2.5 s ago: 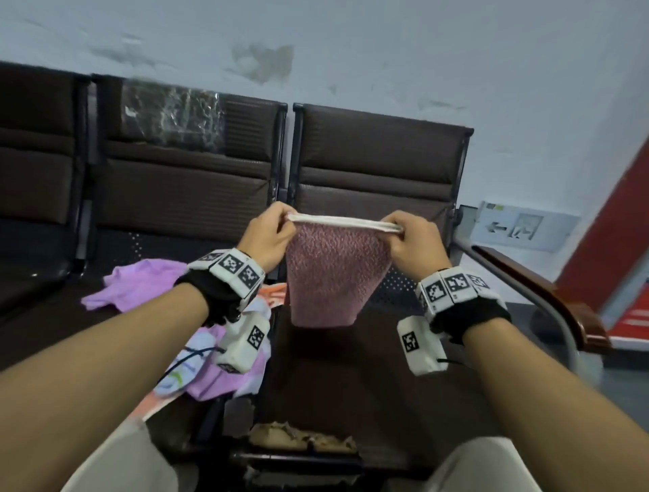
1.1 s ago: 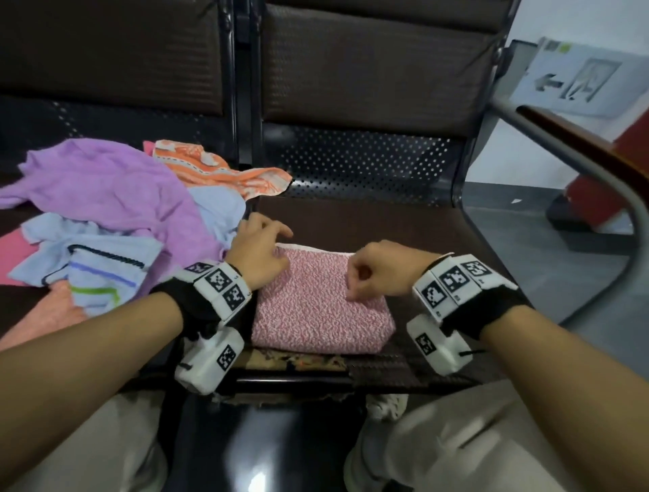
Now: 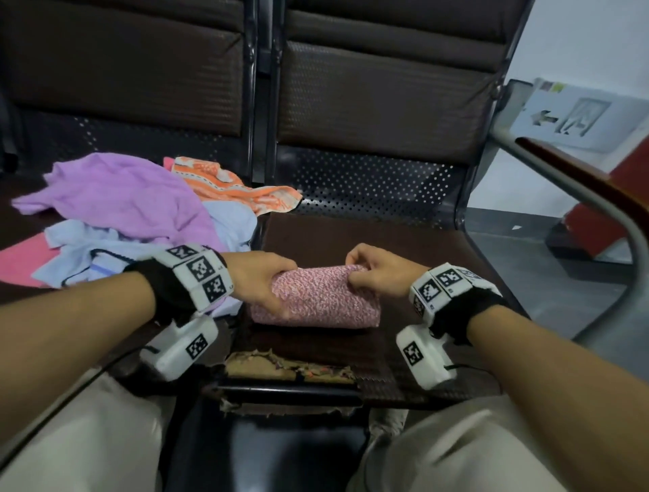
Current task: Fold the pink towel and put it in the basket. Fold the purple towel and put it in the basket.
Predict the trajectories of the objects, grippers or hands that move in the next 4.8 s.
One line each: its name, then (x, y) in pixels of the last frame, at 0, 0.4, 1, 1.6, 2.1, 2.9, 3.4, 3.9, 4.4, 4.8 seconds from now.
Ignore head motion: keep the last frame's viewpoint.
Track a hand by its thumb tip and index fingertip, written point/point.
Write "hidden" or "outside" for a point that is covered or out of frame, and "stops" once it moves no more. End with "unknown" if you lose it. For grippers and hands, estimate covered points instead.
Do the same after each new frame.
pink speckled towel: (322, 297) (316, 284) (301, 294) hidden outside outside outside hidden hidden hidden
light blue striped towel: (96, 254) (96, 254) (96, 254) (96, 254) (96, 254) (96, 254) (96, 254) (96, 254) (116, 270) (167, 278)
left hand: (293, 311)/(293, 288) (292, 272)/(296, 260) (310, 298)/(313, 225) (397, 278)/(382, 232) (606, 459)/(594, 431) outside (470, 307)/(474, 305) (165, 257)/(175, 236) (117, 260)/(124, 227) (135, 294)/(147, 293)
right hand: (345, 280)/(346, 271) (346, 274)/(362, 277) (329, 249)/(345, 238) (491, 182)/(525, 139) outside outside (523, 362)/(517, 357) (225, 227)/(241, 222) (138, 248)/(160, 252) (178, 265)/(196, 272)

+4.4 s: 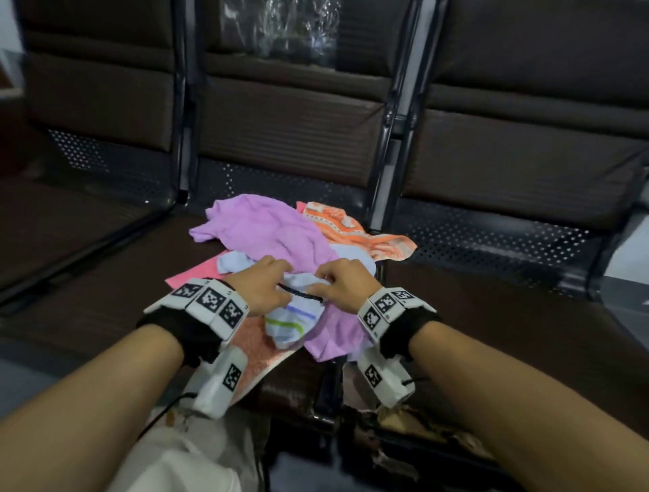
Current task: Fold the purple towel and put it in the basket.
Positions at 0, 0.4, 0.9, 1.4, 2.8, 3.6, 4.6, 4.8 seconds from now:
purple towel: (274, 235) (274, 235) (277, 238) (339, 275) (387, 302) (371, 307) (389, 288) (379, 290)
light blue striped towel: (289, 304) (316, 313) (252, 269) stops
left hand: (290, 296)/(292, 266) (306, 330)/(310, 329) (309, 284)/(316, 279) (366, 284)/(363, 285) (453, 285)/(444, 294) (447, 292)/(436, 299) (477, 240)/(452, 271) (485, 252)/(463, 276)
right hand: (308, 287)/(322, 293) (356, 312)/(364, 318) (336, 297)/(339, 283) (465, 268)/(469, 271) (507, 333)/(509, 289) (463, 310)/(464, 275) (499, 261)/(495, 242) (458, 297)/(445, 296)

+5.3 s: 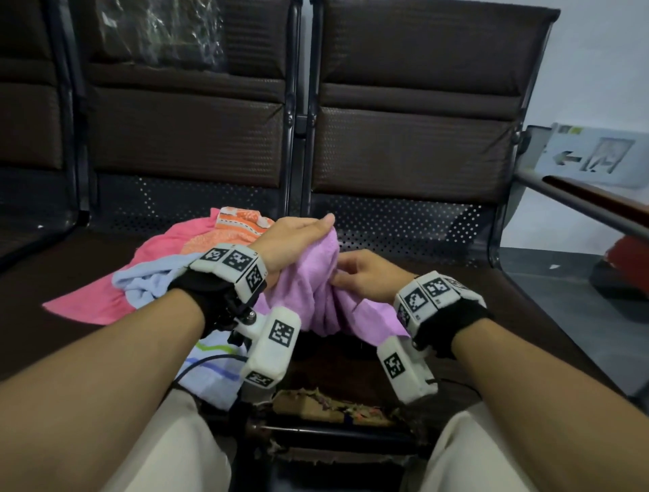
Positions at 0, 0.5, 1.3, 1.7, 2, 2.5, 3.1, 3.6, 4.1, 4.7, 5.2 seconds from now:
purple towel: (319, 289) (334, 274) (331, 294) (338, 298) (343, 298) (336, 292) (305, 313) (330, 342) (329, 340) (348, 307) (343, 313)
left hand: (336, 216)/(338, 241) (310, 260)/(307, 272) (308, 229)/(318, 225) (325, 251)/(328, 250) (327, 237)/(343, 249) (303, 243)/(320, 237) (206, 239)/(223, 242) (285, 302)/(287, 313) (295, 274)/(296, 282) (252, 242)/(257, 241) (238, 236)/(240, 235)
right hand: (330, 277)/(318, 276) (372, 233)/(357, 229) (354, 266)/(349, 265) (328, 255)/(328, 256) (331, 246)/(335, 253) (331, 256)/(348, 264) (377, 308)/(408, 323) (398, 351)/(399, 341) (378, 358)/(395, 342) (455, 273)/(444, 275) (461, 314)/(444, 322)

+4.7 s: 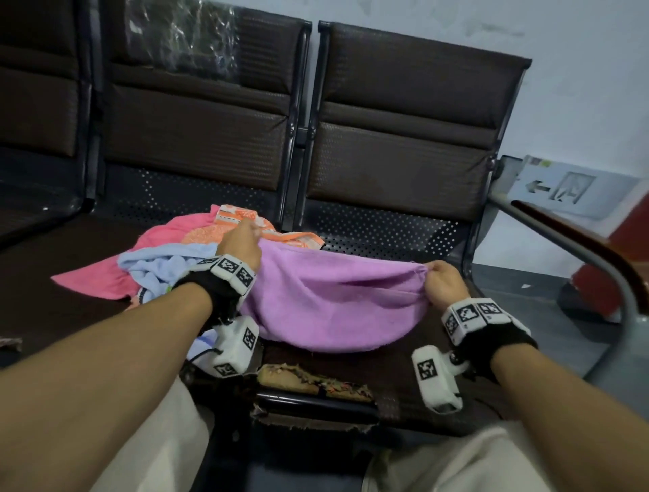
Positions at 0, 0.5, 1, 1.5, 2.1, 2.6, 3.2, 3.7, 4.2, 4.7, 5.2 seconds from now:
purple towel: (330, 297) (325, 301) (326, 301) (333, 295) (368, 255) (336, 308) (329, 335) (331, 338) (330, 339) (321, 335) (325, 313)
left hand: (250, 234)/(255, 234) (238, 228)/(240, 227) (235, 231)/(237, 230) (260, 234)/(269, 226) (222, 95)/(239, 88) (282, 199)/(288, 191) (318, 246)/(325, 245) (334, 256)/(337, 260) (309, 245)/(320, 250) (316, 230)/(314, 239) (313, 211)/(298, 209)
right hand: (424, 274)/(415, 276) (426, 309)/(411, 315) (411, 307)/(427, 321) (454, 254)/(449, 256) (554, 125)/(551, 149) (405, 225)/(397, 224) (345, 254)/(337, 252) (331, 266)/(343, 257) (336, 276)/(345, 280) (351, 288)/(357, 284) (390, 215)/(380, 217)

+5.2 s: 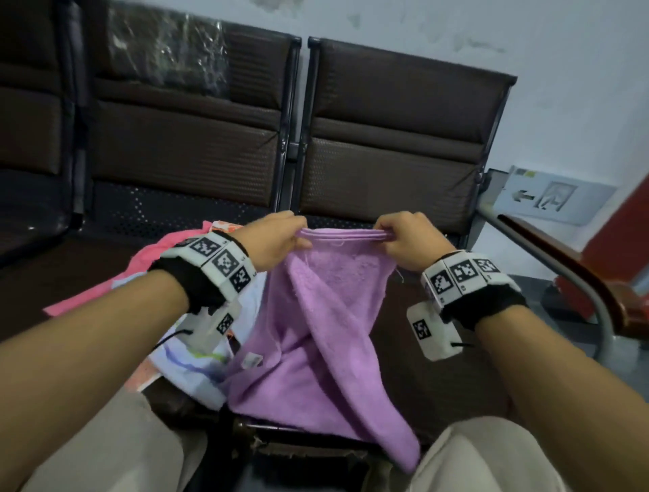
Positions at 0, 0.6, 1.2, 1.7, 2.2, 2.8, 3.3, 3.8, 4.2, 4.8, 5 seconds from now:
purple towel: (322, 340) (352, 234) (343, 358) (333, 326) (332, 327) (334, 334) (328, 321) (320, 336) (422, 366) outside outside
left hand: (308, 238)/(294, 239) (316, 207)/(306, 222) (320, 302)/(313, 306) (310, 295)/(307, 281) (315, 371)/(320, 335) (304, 323)/(309, 319) (295, 317)/(300, 313) (331, 337)/(325, 271) (400, 303)/(394, 289) outside/(562, 476) outside
right hand: (384, 241)/(374, 244) (399, 237)/(383, 236) (380, 324)/(376, 322) (354, 329)/(357, 320) (346, 354)/(341, 338) (361, 341)/(350, 315) (346, 319)/(366, 319) (337, 310)/(344, 292) (411, 263)/(428, 235) outside outside

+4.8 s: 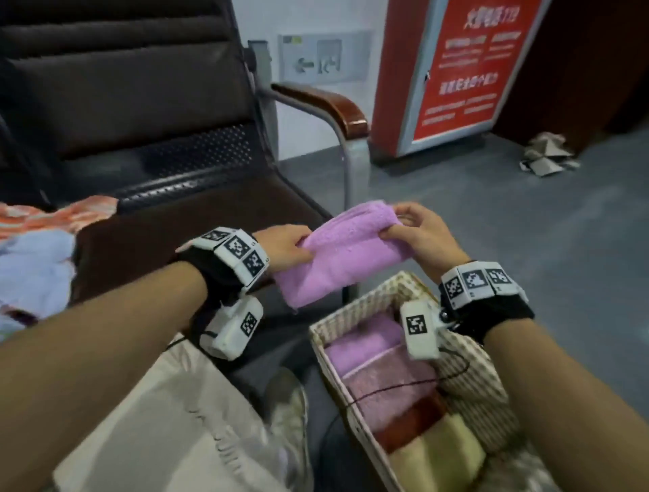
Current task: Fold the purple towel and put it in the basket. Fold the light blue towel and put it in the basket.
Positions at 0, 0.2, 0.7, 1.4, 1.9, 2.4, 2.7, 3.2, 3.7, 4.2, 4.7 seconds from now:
purple towel: (342, 254) (397, 315) (442, 440) (420, 440) hidden hidden hidden hidden hidden hidden hidden
light blue striped towel: (36, 274) (36, 274) (36, 274) (36, 274) (36, 274) (61, 313) (59, 294) (128, 263) (118, 275) (156, 242) (142, 255)
left hand: (317, 259)/(312, 254) (364, 318)/(362, 307) (410, 442)/(401, 439) (295, 255)/(303, 252) outside outside outside outside (41, 213)/(41, 234) (58, 225)/(64, 233) (44, 211)/(50, 217)
right hand: (382, 243)/(388, 223) (427, 314)/(433, 294) (454, 394)/(455, 393) (342, 256)/(339, 260) (17, 229)/(27, 236) outside outside (89, 210)/(87, 206) (40, 236)/(43, 222) (121, 173)/(127, 187) (77, 212)/(80, 216)

